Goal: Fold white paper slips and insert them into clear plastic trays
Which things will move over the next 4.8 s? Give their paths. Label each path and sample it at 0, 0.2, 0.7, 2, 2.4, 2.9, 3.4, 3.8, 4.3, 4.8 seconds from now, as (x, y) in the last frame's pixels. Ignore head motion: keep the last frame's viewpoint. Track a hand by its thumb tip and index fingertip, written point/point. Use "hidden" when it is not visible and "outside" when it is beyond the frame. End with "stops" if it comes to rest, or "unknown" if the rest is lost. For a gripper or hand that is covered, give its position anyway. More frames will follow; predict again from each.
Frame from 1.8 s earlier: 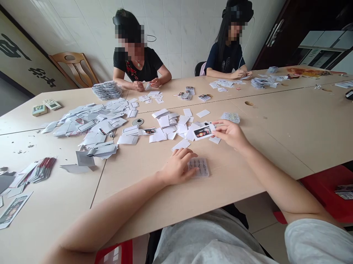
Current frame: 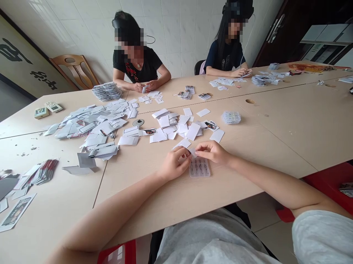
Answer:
clear plastic box with dark hooks: (200, 168) (200, 168) (200, 168) (200, 168) (200, 168) (200, 168) (200, 168) (200, 166) (199, 166) (196, 157)
black printed sticker label: (192, 152) (192, 152) (188, 148) (183, 142) (183, 142) (181, 140) (191, 146) (199, 129) (199, 129) (206, 126)
white backing paper slip: hidden hidden (194, 147) (198, 138) (199, 138) (206, 121) stops
left hand: (190, 158)/(188, 161) (189, 158)/(188, 161) (188, 153)/(186, 156) (179, 142)/(177, 146) (177, 141)/(175, 144) (178, 141)/(174, 145) (194, 160)/(189, 153) (195, 165)/(192, 144) (201, 179)/(202, 157) (196, 169)/(196, 146)
right hand: (196, 154)/(197, 157) (196, 153)/(197, 156) (199, 146)/(200, 149) (205, 136)/(207, 138) (206, 135)/(209, 136) (205, 135)/(205, 128) (199, 154)/(192, 153) (201, 147)/(195, 136) (200, 147)/(196, 137) (203, 143)/(198, 132)

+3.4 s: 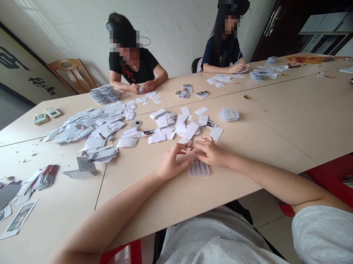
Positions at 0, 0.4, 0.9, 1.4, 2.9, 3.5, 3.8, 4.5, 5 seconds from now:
clear plastic box with dark hooks: (199, 167) (199, 165) (198, 165) (195, 156) stops
black printed sticker label: (189, 146) (197, 128) (197, 127) (203, 124) (188, 141) (187, 146) (189, 148) (192, 147) (199, 137)
left hand: (192, 159)/(187, 152) (194, 164)/(190, 144) (200, 178)/(201, 156) (195, 168)/(194, 145) (185, 148)/(187, 154) (184, 149)/(182, 157) (188, 152)/(185, 158) (189, 152)/(185, 157) (192, 160)/(186, 151)
right hand: (197, 153)/(191, 153) (199, 146)/(193, 136) (199, 146)/(193, 136) (201, 142)/(195, 131) (198, 148)/(188, 145) (199, 142)/(193, 140) (196, 147)/(198, 145) (198, 144)/(200, 146) (200, 137)/(200, 139)

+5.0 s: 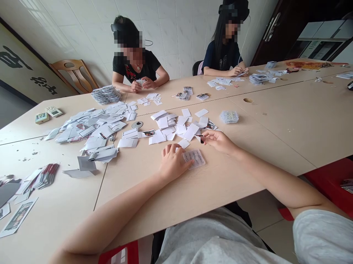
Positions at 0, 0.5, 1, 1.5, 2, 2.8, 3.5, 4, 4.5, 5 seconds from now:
black printed sticker label: (199, 138) (194, 150) (191, 151) (190, 149) (191, 149) (193, 151) stops
left hand: (192, 161)/(186, 152) (190, 159)/(183, 153) (190, 158)/(183, 150) (189, 153)/(181, 150) (186, 149)/(183, 153) (189, 151)/(185, 156) stops
right hand: (201, 139)/(201, 141) (196, 150)/(196, 150) (195, 150)/(198, 153) (196, 149)/(198, 152) (196, 149)/(199, 152) (197, 149)/(205, 153) stops

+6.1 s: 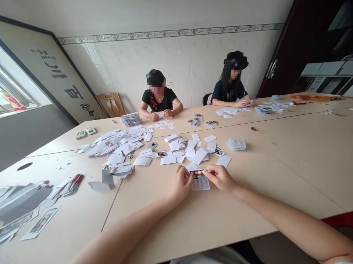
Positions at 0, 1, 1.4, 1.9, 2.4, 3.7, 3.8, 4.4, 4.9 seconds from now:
clear plastic box with dark hooks: (200, 181) (199, 197) (202, 191) (202, 189) (200, 186) (197, 188) (205, 190) (200, 123) (200, 123)
black printed sticker label: (198, 174) (200, 188) (201, 184) (200, 181) (200, 177) (199, 180) (203, 183) hidden hidden
left hand: (192, 178)/(188, 183) (198, 182)/(193, 192) (196, 176)/(195, 188) (201, 183)/(199, 184) (198, 180)/(198, 181) (195, 173)/(199, 182) (194, 173)/(199, 181) (193, 173)/(197, 179) (164, 163)/(167, 155)
right hand: (204, 176)/(215, 181) (198, 187)/(204, 192) (201, 176)/(200, 187) (201, 177)/(204, 186) (201, 182)/(200, 183) (203, 181)/(201, 184) (206, 182)/(209, 185) (207, 171)/(201, 171) (207, 172)/(203, 173)

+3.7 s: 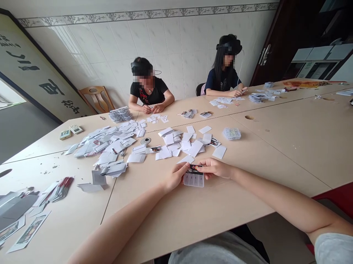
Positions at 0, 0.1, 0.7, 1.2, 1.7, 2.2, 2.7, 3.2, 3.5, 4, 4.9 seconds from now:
clear plastic box with dark hooks: (194, 177) (201, 178) (193, 111) stops
black printed sticker label: (156, 150) (156, 150) (156, 150) (156, 150) (156, 149) (153, 142) (197, 166) (195, 162) (194, 161) (189, 160) (184, 160)
left hand: (191, 162)/(195, 171) (190, 163)/(195, 170) (189, 162)/(193, 168) (158, 155)/(161, 147) (150, 151)/(154, 148) (154, 147)/(157, 143) (190, 175)/(192, 176) (188, 166)/(189, 168) (189, 165)/(187, 166) (183, 161)/(182, 162) (177, 157)/(179, 159)
right hand: (199, 170)/(197, 173) (202, 170)/(205, 172) (202, 160)/(197, 160) (202, 160)/(199, 162) (202, 160)/(199, 162) (202, 160)/(199, 163) (194, 181)/(196, 181) (196, 175)/(201, 178) (198, 175)/(204, 178) (199, 176)/(206, 177) (203, 174)/(211, 176)

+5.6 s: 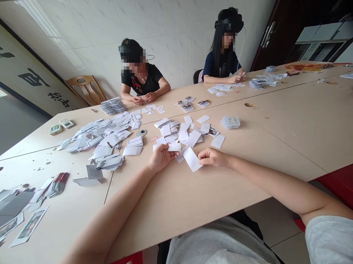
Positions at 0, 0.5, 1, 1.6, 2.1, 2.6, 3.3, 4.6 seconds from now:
black printed sticker label: (174, 147) (173, 146) (173, 145) (174, 145) (174, 145) (177, 147) (188, 150) (192, 157)
white backing paper slip: (192, 159) (189, 142) stops
clear plastic box with yellowish pieces: (231, 121) (231, 121) (229, 119) (231, 119) (221, 124) (196, 167) stops
left hand: (169, 146)/(173, 145) (168, 146)/(170, 145) (168, 146)/(170, 145) (169, 146)/(170, 145) (169, 146)/(171, 145) (173, 148)/(172, 148) (192, 171)/(195, 157) (189, 157)/(183, 165)
right hand: (199, 163)/(206, 165) (210, 134)/(207, 130) (230, 125)/(227, 120) (233, 121)/(231, 116) (225, 122)/(224, 120) (201, 177)/(196, 168) (201, 152)/(195, 146) (203, 162)/(202, 166)

